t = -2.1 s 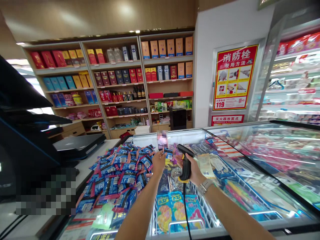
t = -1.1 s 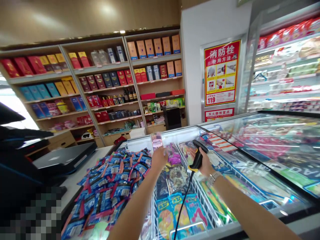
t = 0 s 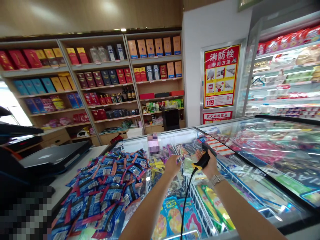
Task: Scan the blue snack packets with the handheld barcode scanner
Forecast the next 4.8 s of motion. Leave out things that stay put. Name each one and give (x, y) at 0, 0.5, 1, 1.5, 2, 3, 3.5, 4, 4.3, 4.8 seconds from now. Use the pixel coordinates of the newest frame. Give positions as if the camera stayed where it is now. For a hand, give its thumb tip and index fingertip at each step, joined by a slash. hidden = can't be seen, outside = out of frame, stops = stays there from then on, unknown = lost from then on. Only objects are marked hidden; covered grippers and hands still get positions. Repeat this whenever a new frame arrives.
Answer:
black and yellow barcode scanner: (205, 157) (215, 153) (220, 150) (206, 152) (170, 171) (170, 180) (158, 171) (121, 188) (122, 186) (180, 171)
blue snack packet: (202, 139) (202, 139) (203, 136) (194, 148) (182, 154) (150, 170) (131, 165) hidden hidden hidden
left hand: (181, 161)/(182, 156) (197, 150)/(197, 146) (203, 140)/(205, 136) (191, 152)/(196, 146) unknown
right hand: (207, 150)/(204, 151) (216, 148)/(213, 147) (222, 144)/(219, 144) (205, 146)/(203, 145) (169, 162)/(167, 161) (163, 183)/(169, 192) (156, 162)/(152, 164) (122, 176)/(115, 179) (122, 174)/(117, 178) (177, 163)/(175, 164)

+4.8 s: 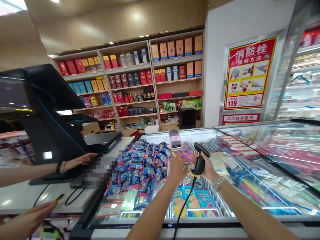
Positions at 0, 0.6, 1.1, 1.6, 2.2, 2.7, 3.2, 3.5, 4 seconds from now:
left hand: (186, 166)/(188, 158) (189, 169)/(190, 162) (188, 170)/(190, 162) (189, 170)/(190, 163) (178, 148)/(178, 142) (177, 140)/(176, 137) (183, 166)/(180, 174) (185, 168)/(181, 177) (181, 174)/(178, 177)

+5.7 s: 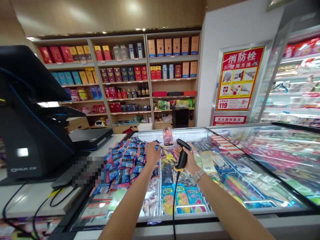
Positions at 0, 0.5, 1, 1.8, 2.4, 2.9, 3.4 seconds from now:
black and yellow barcode scanner: (183, 154) (167, 154) (182, 153) (187, 161) (198, 157) (230, 160) (230, 159)
blue snack packet: (157, 147) (158, 146) (165, 150) (170, 154) (194, 151) (212, 149) (215, 149)
left hand: (159, 147)/(160, 147) (158, 149)/(156, 150) (168, 148)/(164, 149) (170, 154)/(167, 152) unknown
right hand: (181, 147)/(180, 148) (166, 146)/(166, 151) (179, 146)/(179, 150) (182, 165)/(186, 168) (195, 149)/(195, 153) (231, 153)/(228, 154) (231, 152)/(229, 154)

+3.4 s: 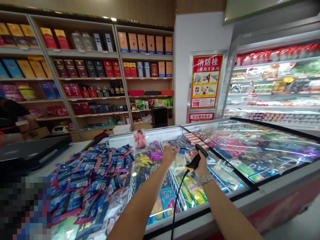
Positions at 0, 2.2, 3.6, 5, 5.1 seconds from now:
black and yellow barcode scanner: (197, 157) (155, 169) (195, 157) (140, 170) (141, 170)
blue snack packet: hidden (131, 163) hidden (184, 150) (184, 150)
left hand: (176, 151)/(177, 149) (135, 159)/(135, 162) unknown
right hand: (198, 150)/(196, 152) (148, 172)/(151, 175) (196, 149)/(193, 151) (139, 160)/(137, 165) (140, 160)/(138, 164)

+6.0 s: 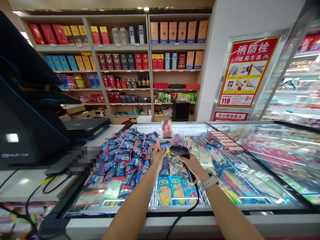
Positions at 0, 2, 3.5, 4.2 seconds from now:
black and yellow barcode scanner: (183, 157) (223, 154) (163, 157) (187, 152)
blue snack packet: (165, 145) (211, 145) hidden hidden
blue snack packet: hidden hidden (153, 144) (172, 146)
left hand: (167, 146)/(161, 152) (212, 148)/(211, 145) (156, 152)/(156, 149) (174, 150)/(171, 151)
right hand: (178, 158)/(182, 162) (226, 148)/(223, 150) (161, 149)/(162, 153) (186, 145)/(185, 146)

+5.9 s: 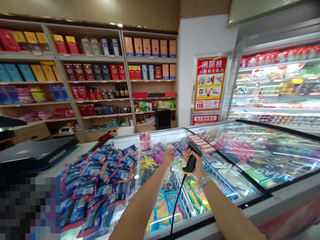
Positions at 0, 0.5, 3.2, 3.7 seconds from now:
black and yellow barcode scanner: (192, 158) (196, 156) (169, 167) (171, 165)
blue snack packet: (178, 153) (185, 148) hidden hidden
left hand: (178, 153)/(177, 150) (185, 150)/(184, 146) (150, 158)/(147, 164) (151, 160)/(150, 162)
right hand: (191, 151)/(189, 152) (196, 149)/(197, 151) (164, 171)/(169, 177) (166, 163)/(167, 166)

